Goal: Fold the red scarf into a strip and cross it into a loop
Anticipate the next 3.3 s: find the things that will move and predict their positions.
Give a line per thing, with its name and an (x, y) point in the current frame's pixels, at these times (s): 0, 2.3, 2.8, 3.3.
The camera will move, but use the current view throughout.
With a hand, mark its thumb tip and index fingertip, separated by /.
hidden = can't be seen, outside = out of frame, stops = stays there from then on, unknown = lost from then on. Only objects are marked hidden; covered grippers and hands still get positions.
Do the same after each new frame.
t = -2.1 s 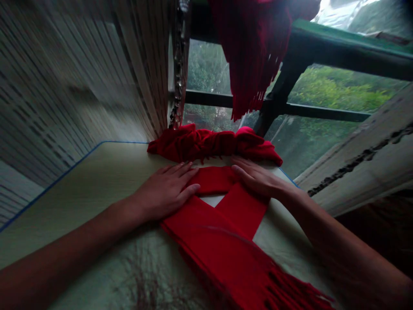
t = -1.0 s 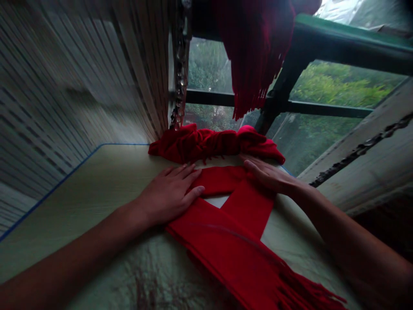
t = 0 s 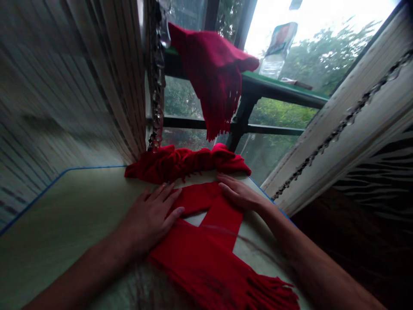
red fringed scarf: (203, 239) (187, 245) (198, 246) (186, 231)
right hand: (219, 185)/(213, 178) (179, 245)/(194, 240) (215, 181)/(216, 184) (221, 180)/(222, 183)

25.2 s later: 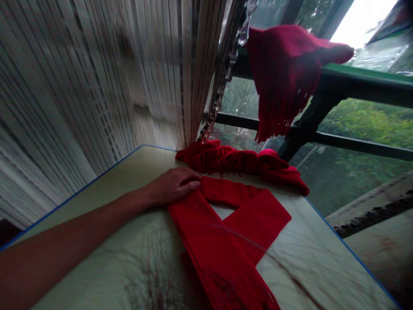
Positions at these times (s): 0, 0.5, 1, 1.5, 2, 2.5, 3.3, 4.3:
red fringed scarf: (223, 237) (223, 238) (218, 227) (216, 224) (210, 218) (214, 220) (217, 221) (225, 231)
left hand: (198, 184)/(201, 180) (199, 184)/(202, 180) (196, 182)/(200, 178) (206, 204)/(214, 187) (188, 171)/(179, 175) (189, 164)/(186, 165) (210, 210)/(221, 191) (216, 210)/(226, 194)

